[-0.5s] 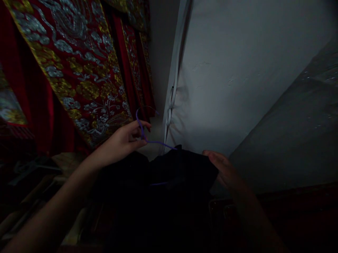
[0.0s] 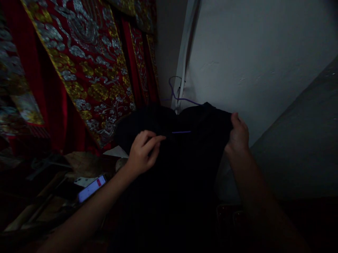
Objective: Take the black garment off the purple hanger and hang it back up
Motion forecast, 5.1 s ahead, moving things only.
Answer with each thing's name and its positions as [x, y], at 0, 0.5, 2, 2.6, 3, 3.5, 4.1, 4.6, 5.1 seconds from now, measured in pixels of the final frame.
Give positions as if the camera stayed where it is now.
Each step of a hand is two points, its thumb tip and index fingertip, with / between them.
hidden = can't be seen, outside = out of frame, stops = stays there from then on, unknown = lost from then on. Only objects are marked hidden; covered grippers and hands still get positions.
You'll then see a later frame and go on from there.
black garment: [174, 169] [174, 169] [173, 169] [177, 172] [176, 171] [170, 168] [158, 174] [166, 191] [177, 218]
left hand: [157, 144]/[165, 137] [175, 173]/[175, 171] [175, 175]/[174, 162] [177, 137]/[180, 137] [172, 134]/[174, 134] [166, 124]/[167, 125] [127, 144]/[127, 145] [157, 162]/[157, 164] [195, 190]/[199, 194]

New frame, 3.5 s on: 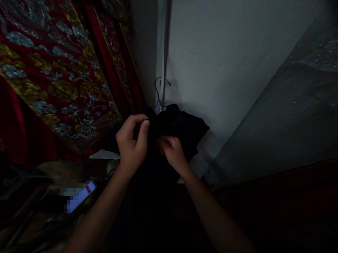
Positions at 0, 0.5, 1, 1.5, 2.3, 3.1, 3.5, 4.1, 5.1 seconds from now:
black garment: [156, 165] [146, 172] [155, 188] [164, 214] [164, 192] [157, 180] [158, 177] [154, 176] [162, 169]
purple wire hanger: [159, 108] [159, 108] [159, 108] [159, 108] [159, 108] [159, 108] [159, 108] [161, 117] [159, 112]
left hand: [146, 120]/[148, 121] [111, 145]/[111, 147] [144, 160]/[145, 162] [179, 184]/[183, 187] [151, 174]/[148, 176] [120, 148]/[121, 149] [121, 139]/[121, 146] [123, 126]/[130, 123] [123, 118]/[128, 116]
right hand: [159, 141]/[158, 149] [161, 163]/[162, 174] [170, 172]/[171, 182] [181, 161]/[166, 167] [181, 138]/[174, 136] [174, 134]/[172, 136] [177, 134]/[176, 139] [175, 137]/[177, 142] [202, 123]/[200, 122]

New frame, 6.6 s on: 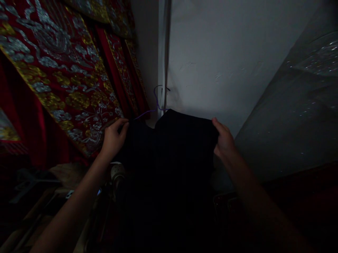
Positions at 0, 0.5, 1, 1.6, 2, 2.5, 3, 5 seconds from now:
black garment: [166, 172] [161, 168] [135, 184] [153, 194] [168, 176] [165, 175] [156, 173] [164, 164]
purple wire hanger: [158, 115] [146, 114] [118, 147] [126, 152] [171, 115] [163, 113] [162, 116] [162, 116]
left hand: [128, 124]/[130, 122] [126, 123]/[127, 122] [132, 128]/[133, 140] [143, 138]/[155, 141] [132, 148]/[143, 150] [143, 157]/[140, 151] [148, 165]/[147, 161] [167, 174]/[160, 158]
right hand: [211, 118]/[208, 121] [204, 106]/[198, 111] [163, 162]/[160, 150] [186, 137]/[184, 148] [230, 121]/[227, 125] [223, 121]/[217, 125] [198, 169]/[197, 168] [166, 177]/[163, 186]

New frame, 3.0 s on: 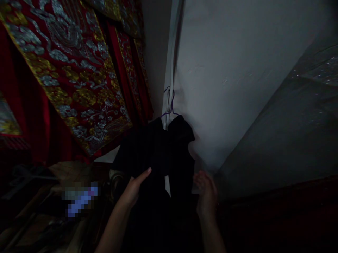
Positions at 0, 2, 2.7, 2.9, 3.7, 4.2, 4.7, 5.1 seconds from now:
black garment: [158, 176] [168, 166] [165, 171] [165, 170] [168, 172] [169, 169] [171, 174] [167, 174]
left hand: [151, 167]/[149, 162] [171, 177]/[163, 160] [167, 186]/[169, 183] [169, 185]/[172, 184] [171, 189]/[173, 191] [167, 178]/[171, 180] [168, 145]/[173, 137] [154, 136]/[154, 135]
right hand: [201, 173]/[200, 172] [169, 180]/[166, 189] [169, 179]/[166, 192] [170, 179]/[166, 191] [182, 149]/[179, 158] [175, 130]/[171, 141] [171, 139]/[168, 151] [170, 143]/[170, 157]

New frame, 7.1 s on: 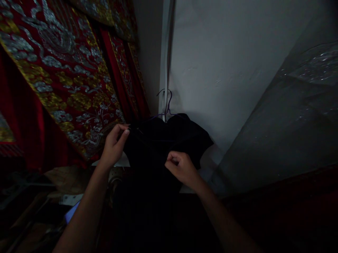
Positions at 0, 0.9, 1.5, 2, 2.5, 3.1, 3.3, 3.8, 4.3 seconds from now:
black garment: [158, 172] [157, 177] [157, 179] [158, 180] [164, 190] [171, 209] [170, 211] [166, 221] [163, 202]
left hand: [129, 130]/[128, 132] [127, 149]/[131, 152] [121, 153]/[126, 154] [136, 164]/[138, 162] unknown
right hand: [167, 164]/[169, 167] [161, 167]/[163, 171] [167, 165]/[169, 171] [169, 165]/[171, 171] [177, 169]/[179, 175] [173, 184]/[171, 186] [179, 181]/[169, 181] [168, 197]/[160, 196] [178, 167]/[167, 154]

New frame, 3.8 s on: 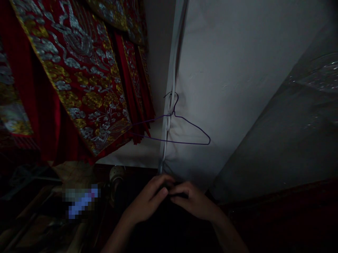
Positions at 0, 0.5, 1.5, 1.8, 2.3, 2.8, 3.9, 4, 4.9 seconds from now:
black garment: [169, 221] [167, 202] [161, 198] [158, 190] [160, 184] [159, 185] [174, 180] [175, 180] [154, 179]
purple wire hanger: [170, 128] [170, 128] [170, 128] [170, 128] [187, 126] [184, 128] [178, 124] [178, 124] [179, 127]
left hand: [169, 190]/[175, 183] [154, 185]/[152, 189] unknown
right hand: [171, 198]/[164, 196] [182, 169]/[172, 155] [188, 158]/[177, 147] [192, 155]/[182, 147] [191, 148]/[193, 154] [188, 151]/[190, 155] [212, 142]/[230, 126] [213, 140]/[223, 128] [225, 135]/[224, 134]

